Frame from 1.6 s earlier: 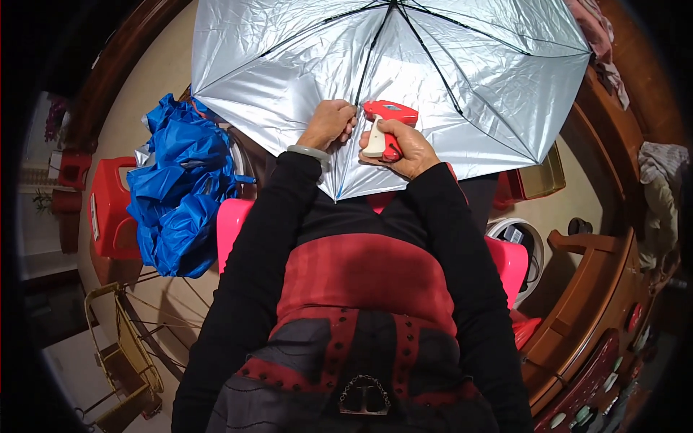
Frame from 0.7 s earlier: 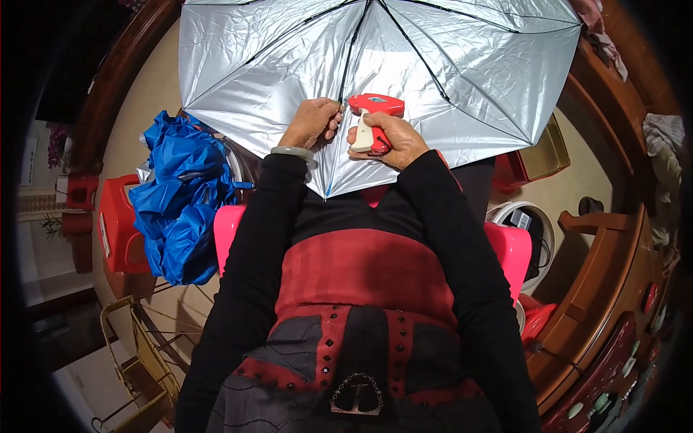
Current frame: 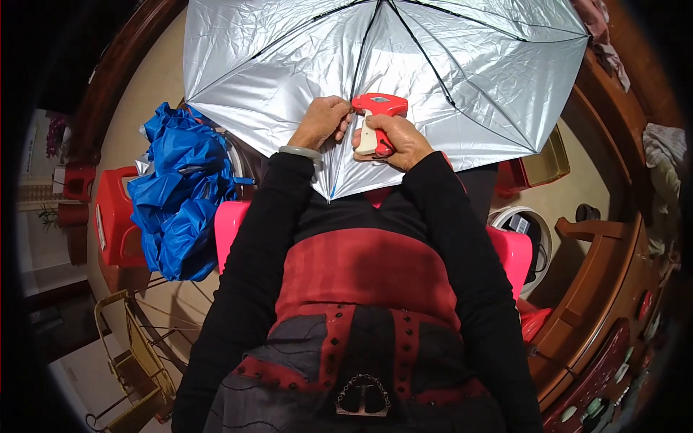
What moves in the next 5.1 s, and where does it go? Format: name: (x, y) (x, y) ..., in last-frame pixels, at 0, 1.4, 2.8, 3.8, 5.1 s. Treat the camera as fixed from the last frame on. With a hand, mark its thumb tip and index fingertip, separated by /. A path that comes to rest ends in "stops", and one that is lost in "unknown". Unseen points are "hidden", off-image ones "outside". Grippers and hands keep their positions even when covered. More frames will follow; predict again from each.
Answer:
open silver-lined umbrella: (382, 60) (376, 56) (379, 63) (393, 46) (378, 51)
red and white tagging gun: (378, 119) (383, 125) (391, 130) (398, 119) (388, 129)
left hand: (347, 106)/(350, 116) (337, 110)/(340, 119) (361, 117)/(363, 128) (368, 109)/(372, 120) (345, 112)/(347, 124)
right hand: (368, 119)/(359, 121) (372, 125)/(370, 128) (385, 133)/(377, 137) (388, 122)/(384, 127) (380, 130)/(375, 129)

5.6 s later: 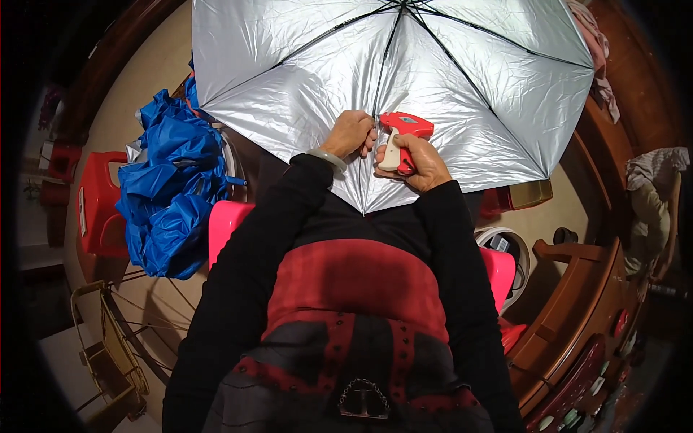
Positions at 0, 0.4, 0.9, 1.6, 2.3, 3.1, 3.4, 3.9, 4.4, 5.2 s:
open silver-lined umbrella: (394, 65) (396, 68) (400, 55) (402, 53) (402, 63) (393, 68) (394, 68) (403, 67) (402, 46) (406, 58)
red and white tagging gun: (403, 136) (405, 136) (407, 125) (438, 112) (403, 141) (404, 143) (405, 141) (411, 134) (465, 101) (425, 120)
left hand: (373, 122)/(375, 132) (376, 119)/(379, 128) (372, 117)/(375, 126) (381, 104)/(371, 101) (359, 124)/(364, 134) (368, 126)/(370, 138) (375, 125)/(377, 137) (384, 121)/(387, 132) (321, 90)/(316, 92) (382, 115)/(371, 113)
right hand: (398, 138)/(388, 141) (399, 137)/(390, 141) (403, 134)/(400, 137) (424, 122)/(422, 125) (394, 146)/(392, 142) (400, 143)/(392, 144) (402, 143)/(393, 144) (402, 138)/(396, 142) (451, 124)/(454, 122) (415, 128)/(408, 129)

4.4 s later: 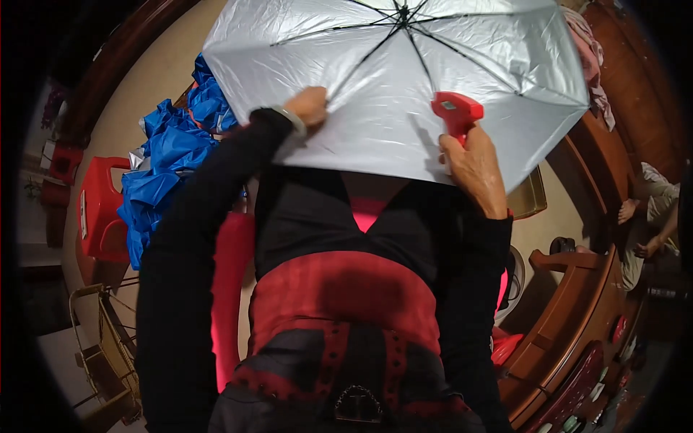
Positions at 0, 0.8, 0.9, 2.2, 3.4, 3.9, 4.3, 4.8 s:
open silver-lined umbrella: (398, 63) (401, 74) (403, 77) (398, 92) (407, 66) (393, 69) (383, 78) (380, 82)
red and white tagging gun: (456, 117) (419, 136) (418, 133) (385, 161) (403, 130) (406, 136) (389, 152) (389, 155)
left hand: (321, 106)/(316, 107) (378, 131)/(368, 128) (353, 124)/(349, 126) (359, 145)/(360, 156) (341, 125)/(336, 134) (348, 122)/(335, 122) (345, 135)/(348, 144) (363, 139)/(365, 149)
right hand: (442, 139)/(445, 137) (409, 144)/(403, 145) (407, 142)/(403, 142) (381, 157)/(373, 158) (399, 146)/(396, 149) (394, 146)/(391, 145) (381, 156)/(378, 154) (384, 158)/(376, 158)

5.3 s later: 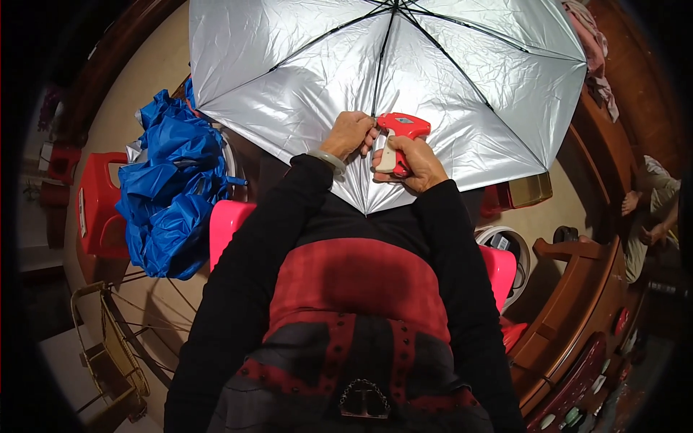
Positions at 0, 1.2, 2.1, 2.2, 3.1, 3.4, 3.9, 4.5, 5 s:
open silver-lined umbrella: (388, 65) (399, 37) (400, 50) (399, 53) (393, 58) (392, 56) (404, 55) (392, 38) (383, 46)
red and white tagging gun: (398, 137) (482, 98) (410, 109) (405, 123) (393, 144) (393, 141) (402, 133) (457, 94) (403, 118)
left hand: (372, 121)/(376, 131) (315, 87)/(309, 88) (366, 110)/(366, 109) (368, 116)/(373, 117) (361, 128)/(364, 137) (363, 123)/(366, 134) (375, 122)/(375, 134) (283, 68)/(275, 70) (352, 111)/(339, 111)
right hand: (392, 140)/(382, 142) (476, 118)/(482, 113) (398, 113)/(392, 113) (395, 130)/(391, 129) (387, 141)/(379, 142) (390, 137)/(381, 140) (393, 138)/(386, 141) (448, 117)/(455, 115) (390, 125)/(386, 127)

